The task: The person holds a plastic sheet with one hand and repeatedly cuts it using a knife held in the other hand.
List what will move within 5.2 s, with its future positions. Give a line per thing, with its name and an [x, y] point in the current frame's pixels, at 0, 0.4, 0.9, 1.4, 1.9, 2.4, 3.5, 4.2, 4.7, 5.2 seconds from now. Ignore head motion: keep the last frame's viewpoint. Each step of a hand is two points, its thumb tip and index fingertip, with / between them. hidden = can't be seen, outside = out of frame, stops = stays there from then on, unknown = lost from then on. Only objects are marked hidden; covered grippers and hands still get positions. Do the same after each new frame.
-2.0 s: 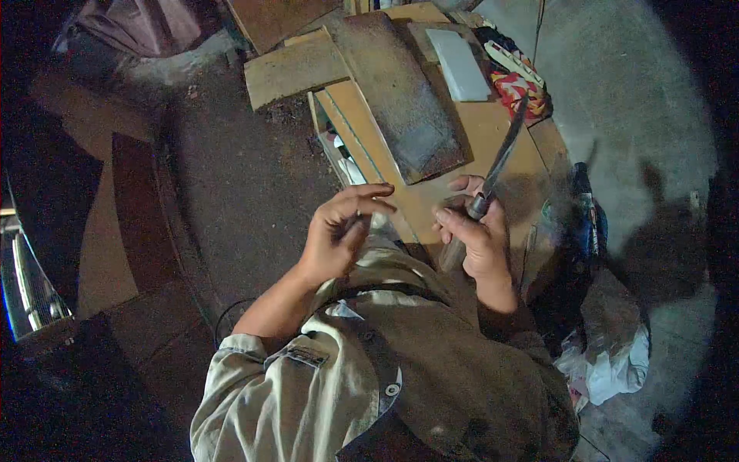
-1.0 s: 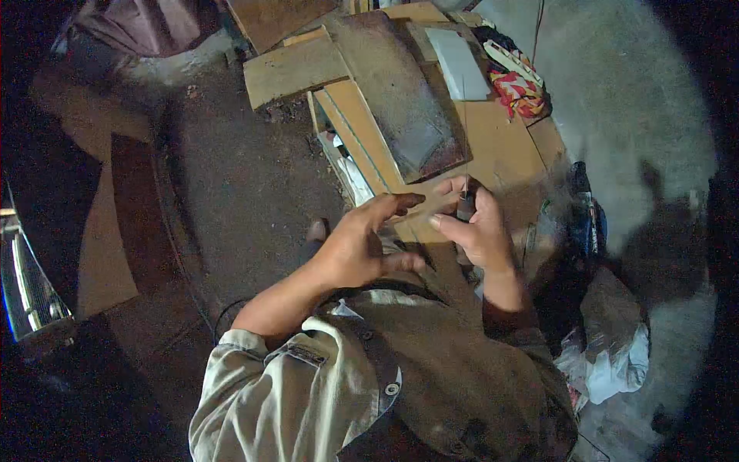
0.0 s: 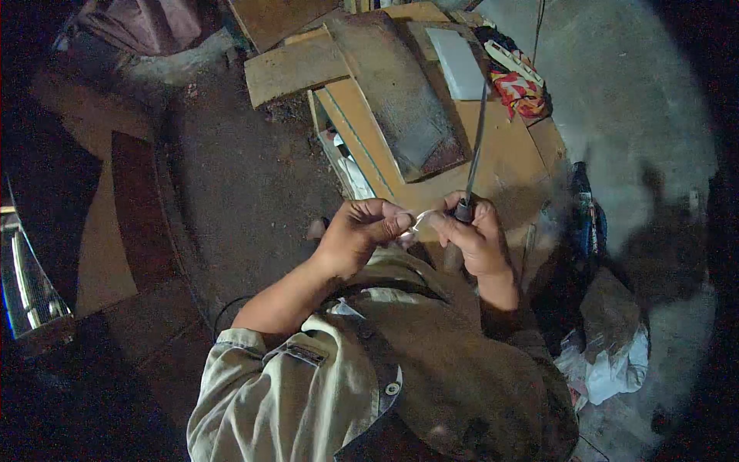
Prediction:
knife with wooden handle: [469, 188] [474, 195] [459, 232] [438, 221] [503, 183] [436, 205] [470, 184] [452, 233] [429, 221] [506, 166]
clear plastic sheet: [418, 222] [400, 207] [388, 193] [416, 236] [406, 244] [415, 236] [415, 223] [364, 207] [408, 238] [396, 256]
left hand: [404, 219]/[409, 221] [387, 199]/[390, 210] [372, 188]/[378, 198] [406, 237]/[408, 236] [397, 233]/[400, 236] [402, 228]/[405, 226] [403, 220]/[408, 222] [354, 187]/[362, 194] [401, 240]/[403, 240] [398, 246]/[399, 244]
right hand: [433, 216]/[435, 216] [465, 230]/[465, 221] [472, 254]/[486, 253] [448, 243]/[466, 237] [481, 204]/[483, 203] [421, 247]/[425, 232] [431, 216]/[438, 198] [468, 262]/[479, 251] [441, 245]/[454, 226] [490, 189]/[494, 174]

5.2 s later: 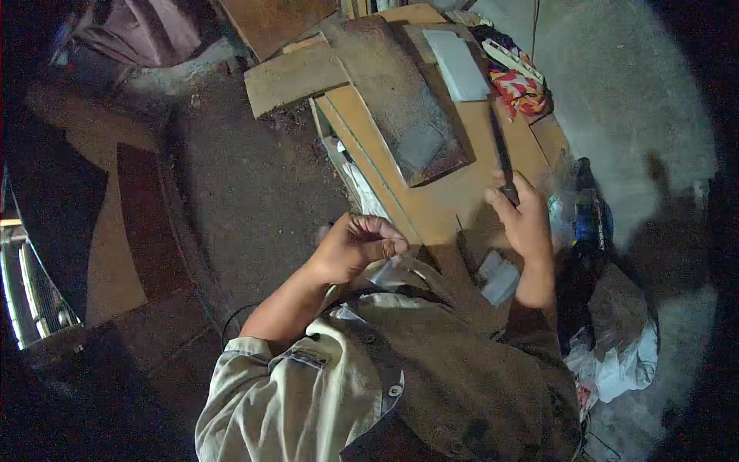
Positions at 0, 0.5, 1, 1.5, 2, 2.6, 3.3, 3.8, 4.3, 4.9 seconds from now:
knife with wooden handle: [506, 167] [474, 167] [468, 126] [546, 225] [534, 218] hidden hidden hidden hidden [575, 225]
clear plastic sheet: [398, 261] [429, 166] [425, 143] stops
left hand: [400, 252]/[402, 249] [408, 219]/[410, 204] [395, 220]/[396, 206] [403, 218]/[404, 205] [400, 230]/[412, 210] [414, 247]/[412, 227] [417, 246]/[423, 225] [422, 257]/[435, 232] [416, 253]/[427, 236] [387, 219]/[392, 205]
right hand: [490, 192]/[495, 176] [446, 174]/[452, 167] [440, 137]/[450, 135] [524, 233]/[527, 235] [528, 227]/[525, 223] [542, 253]/[551, 255] [543, 236]/[548, 238] [541, 243]/[545, 247] [545, 244]/[547, 248] [577, 236]/[573, 238]

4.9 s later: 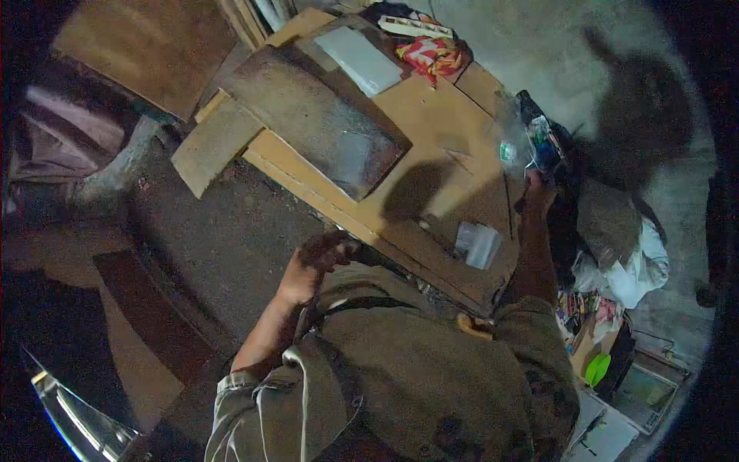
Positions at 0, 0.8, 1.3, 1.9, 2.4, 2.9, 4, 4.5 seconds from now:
knife with wooden handle: [533, 164] [321, 187] [293, 189] [264, 165] [250, 174] [234, 208] [322, 259] [341, 248]
clear plastic sheet: [517, 173] [297, 234] [250, 241] [234, 238] [225, 247] [227, 272] [235, 280] [272, 284]
left hand: [341, 255]/[343, 237] [276, 244]/[290, 229] [216, 248]/[229, 238] [207, 249]/[212, 242] [207, 261]/[204, 246] [208, 285]/[217, 280] [211, 285]/[227, 288] [257, 285]/[266, 281]
right hand: [539, 175]/[536, 178] [301, 245]/[304, 217] [272, 252]/[277, 216] [246, 229]/[252, 187] [234, 230]/[237, 189] [234, 259]/[226, 222] [342, 281]/[334, 256] [367, 264]/[361, 236]

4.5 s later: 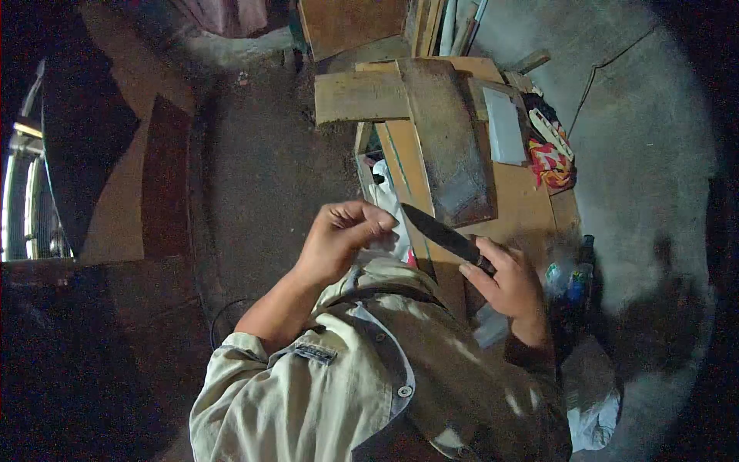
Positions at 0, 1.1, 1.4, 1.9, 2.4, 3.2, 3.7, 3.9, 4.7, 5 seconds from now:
knife with wooden handle: [456, 244] [461, 244] [465, 242] [473, 252] [445, 244] [466, 230] [495, 210] [488, 207] [459, 248] [447, 240]
clear plastic sheet: [395, 229] [394, 231] [387, 222] [397, 209] [427, 254] [422, 240] [434, 240] [432, 241] [382, 211] [410, 240]
left hand: [384, 220]/[388, 223] [385, 214]/[389, 225] [379, 213]/[384, 225] [374, 204]/[379, 223] [416, 253]/[417, 254] [422, 235]/[424, 235] [414, 247]/[416, 247] [420, 252]/[422, 252] [372, 206]/[376, 212] [405, 245]/[406, 247]
right hand: [468, 267]/[475, 245] [473, 268]/[477, 243] [478, 265]/[482, 244] [488, 277]/[490, 248] [460, 266]/[463, 238] [436, 267]/[442, 234] [449, 237]/[455, 215] [447, 234]/[457, 212] [468, 269]/[475, 245] [455, 264]/[463, 239]

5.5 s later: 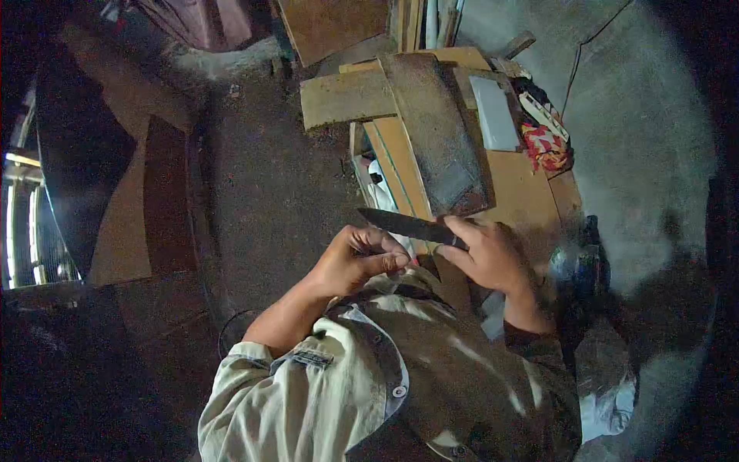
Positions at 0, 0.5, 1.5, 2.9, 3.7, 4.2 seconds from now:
knife with wooden handle: [425, 230] [469, 208] [501, 210] [542, 251] hidden hidden
clear plastic sheet: [418, 252] [429, 244] [452, 186] stops
left hand: [404, 262]/[404, 260] [418, 252]/[420, 254] [396, 219]/[387, 209] [404, 224]/[405, 217] stops
right hand: [448, 250]/[452, 222] [438, 234]/[438, 221] [486, 226]/[492, 223] [528, 259]/[535, 260] [558, 276]/[559, 280] [560, 275]/[561, 277]

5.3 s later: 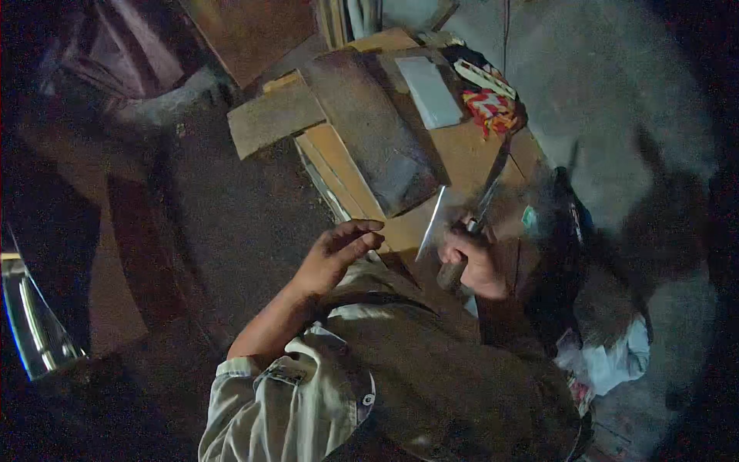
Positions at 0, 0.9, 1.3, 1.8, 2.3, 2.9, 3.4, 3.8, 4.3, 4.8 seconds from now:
knife with wooden handle: [482, 208] [446, 216] [437, 208] [441, 200] [446, 190] [428, 191] [405, 205] [375, 215] [384, 213] [423, 190]
clear plastic sheet: [445, 222] [398, 241] [387, 237] [372, 235] [369, 234] [369, 238] [361, 231] [345, 237] [350, 239] [346, 227]
left hand: [372, 239]/[379, 229] [378, 246]/[379, 242] [362, 244]/[362, 243] [339, 236]/[344, 233] [332, 235]/[339, 238] [341, 248]/[341, 244] [351, 253]/[351, 248] [331, 224]/[331, 224] [334, 234]/[336, 233] [312, 224]/[318, 223]
right hand: [453, 231]/[449, 223] [418, 244]/[417, 240] [407, 240]/[410, 233] [397, 228]/[406, 218] [397, 220]/[411, 192] [392, 226]/[397, 196] [373, 232]/[378, 199] [349, 256]/[351, 222] [362, 254]/[361, 220] [374, 215]/[389, 183]

